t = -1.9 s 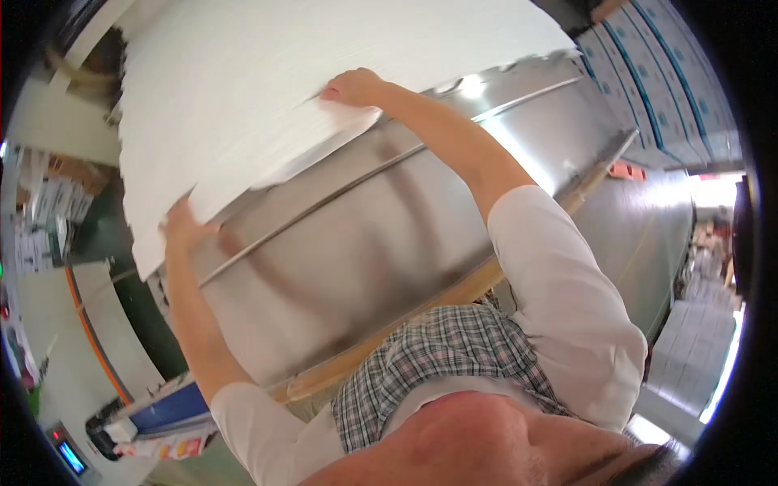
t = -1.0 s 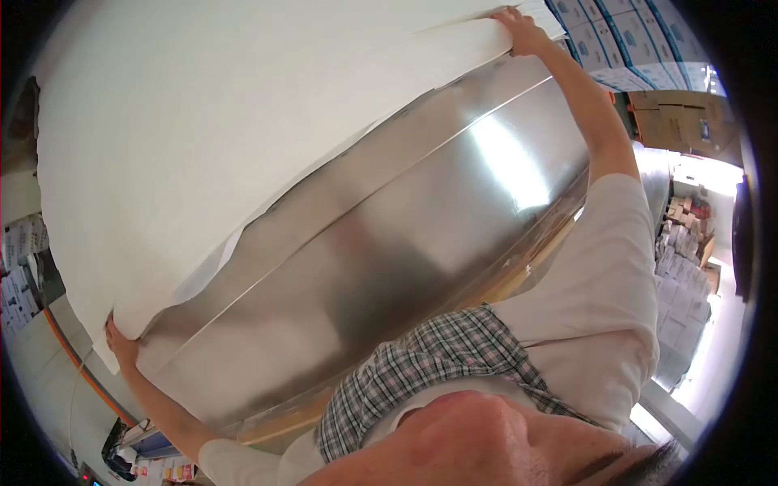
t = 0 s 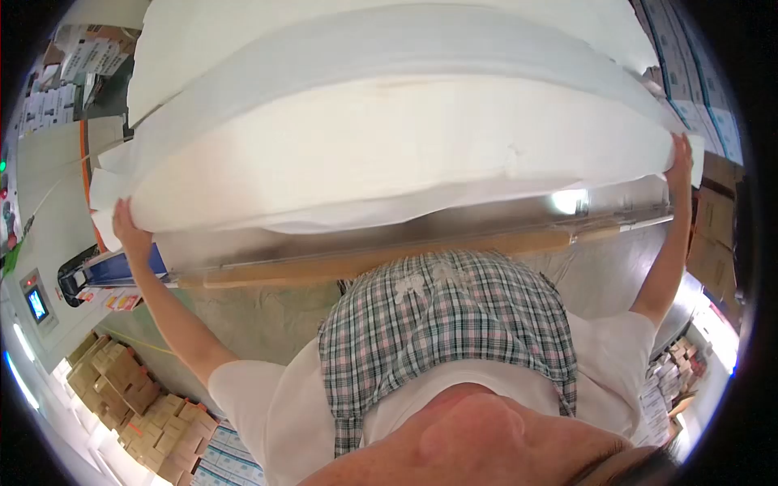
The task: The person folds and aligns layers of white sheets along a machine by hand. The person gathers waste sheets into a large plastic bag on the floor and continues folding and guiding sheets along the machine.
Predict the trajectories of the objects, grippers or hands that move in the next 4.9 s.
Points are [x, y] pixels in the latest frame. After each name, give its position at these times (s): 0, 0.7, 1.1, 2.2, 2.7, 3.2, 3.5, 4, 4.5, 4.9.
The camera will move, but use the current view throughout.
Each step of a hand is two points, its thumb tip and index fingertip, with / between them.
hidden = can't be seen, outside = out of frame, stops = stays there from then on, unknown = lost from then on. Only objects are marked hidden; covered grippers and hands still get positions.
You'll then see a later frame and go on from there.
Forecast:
long stack of white tissue sheets: [401, 143] [412, 195] [411, 153] [304, 182] [272, 183] [253, 187] [253, 189] [220, 195] [307, 198] [383, 168]
left hand: [145, 215]/[127, 197] [177, 256]/[175, 224] [192, 192]/[203, 182] [185, 216]/[174, 212] [137, 219]/[131, 216] [181, 183]/[181, 188] [176, 191]/[178, 207] [142, 212]/[139, 204] [165, 227]/[165, 225] [200, 217]/[193, 211]
right hand: [664, 154]/[673, 132] [645, 184]/[632, 150] [635, 132]/[625, 129] [396, 185]/[379, 181] [234, 213]/[215, 211] [207, 232]/[190, 231] [205, 232]/[191, 233] [198, 224]/[186, 224] [312, 217]/[293, 207] [483, 168]/[469, 142]

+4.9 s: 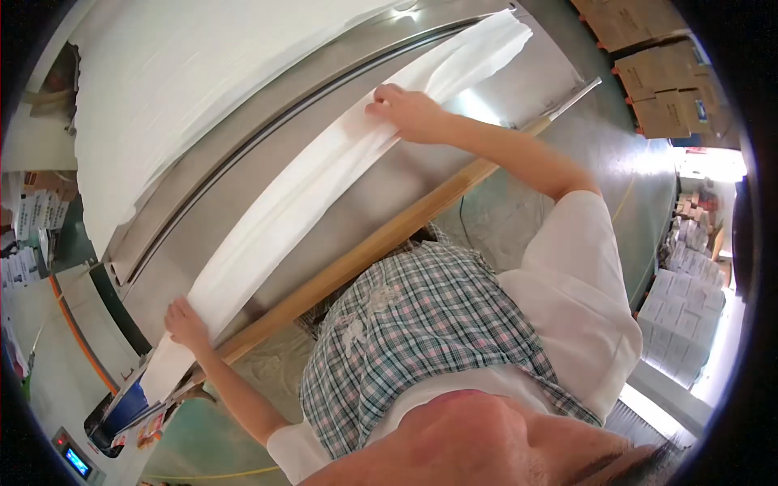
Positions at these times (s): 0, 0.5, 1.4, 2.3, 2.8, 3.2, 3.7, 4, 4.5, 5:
long stack of white tissue sheets: [319, 174] [333, 157] [341, 154] [343, 156] [350, 153] [343, 162] [340, 159] [340, 165] [333, 193] [245, 284]
left hand: [182, 300]/[175, 300] [183, 292]/[176, 296] [183, 286]/[176, 291] [183, 287]/[175, 293] [183, 287]/[175, 291] [182, 288]/[175, 293] [182, 288]/[175, 292] [182, 288]/[176, 292] [171, 314]/[165, 318] [233, 313]/[217, 308]
right hand: [397, 127]/[373, 111] [517, 23]/[516, 13] [532, 35]/[528, 35] [525, 15]/[529, 13] outside/[518, 7] [496, 4]/[502, 15] [505, 5]/[512, 7] [496, 15]/[498, 16] [482, 27]/[478, 32] [427, 144]/[402, 141]

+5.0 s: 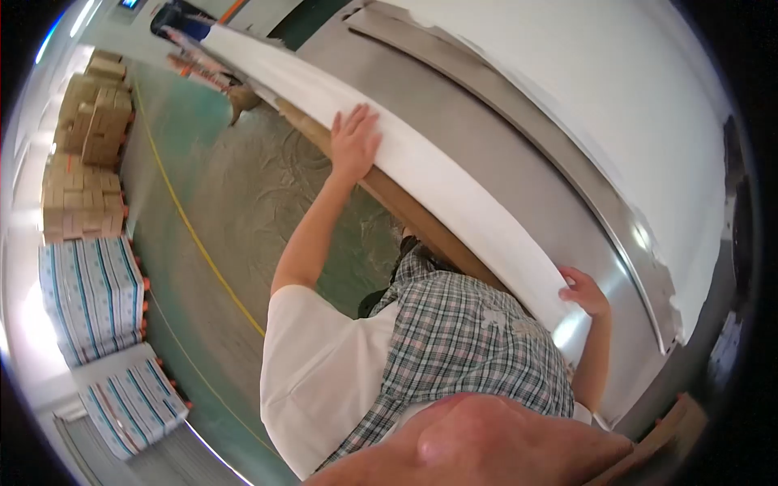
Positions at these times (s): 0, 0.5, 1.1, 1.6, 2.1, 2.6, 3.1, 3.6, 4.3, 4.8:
long stack of white tissue sheets: [383, 140] [276, 70] [201, 2] [201, 2] [201, 2] [201, 2] [201, 2] [201, 2] hidden hidden
long stack of white tissue sheets: hidden hidden hidden [505, 49] [499, 56] [503, 71] [510, 74] [580, 132] [575, 158] [580, 166]
left hand: [373, 132]/[375, 115] [372, 141]/[375, 121] outside outside outside [415, 31]/[436, 5] [422, 27]/[442, 0] [414, 29]/[437, 3] [412, 21]/[427, 5] outside
right hand: [561, 293]/[556, 269] [437, 170]/[438, 165] [496, 105]/[483, 110] [509, 99]/[496, 106] [500, 110]/[486, 120] [450, 42]/[455, 50] [512, 38]/[517, 46] [638, 209]/[650, 183] [669, 303]/[683, 287] [692, 342]/[707, 329]

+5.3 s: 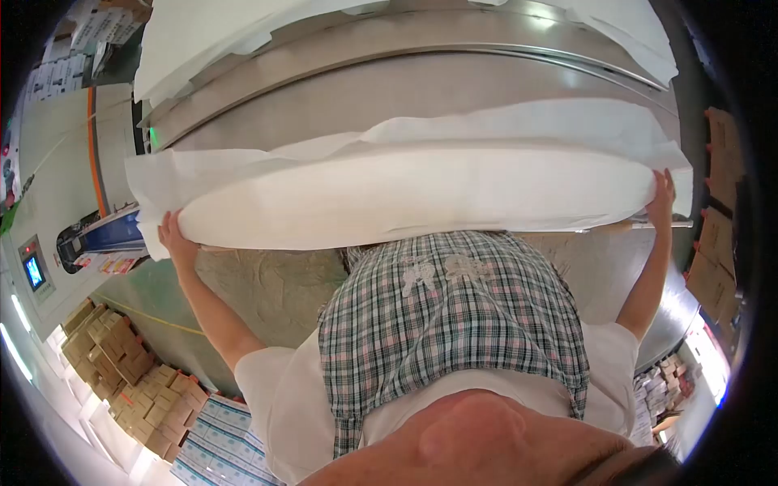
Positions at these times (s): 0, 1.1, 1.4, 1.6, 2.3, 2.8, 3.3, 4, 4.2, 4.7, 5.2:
long stack of white tissue sheets: [419, 188] [411, 131] [400, 113] [383, 115] [312, 131] [359, 122] [383, 142] [426, 122] [432, 124] [423, 121] [394, 133]
left hand: [185, 226]/[175, 209] [208, 148]/[208, 132] [363, 183]/[367, 164] [330, 188]/[322, 165] [137, 194]/[131, 193] [237, 119]/[234, 127] [174, 184]/[174, 187] [209, 169]/[201, 170] [208, 169]/[200, 171] [208, 169]/[201, 171] [202, 174]/[195, 173]
right hand: [652, 192]/[656, 169] [640, 109]/[635, 102] [404, 90]/[398, 74] [314, 128]/[308, 114] [314, 162]/[297, 158] [335, 159]/[311, 142] [460, 144]/[444, 122] [651, 173]/[644, 168] [660, 158]/[664, 155] [658, 126]/[663, 124] [624, 90]/[626, 88]

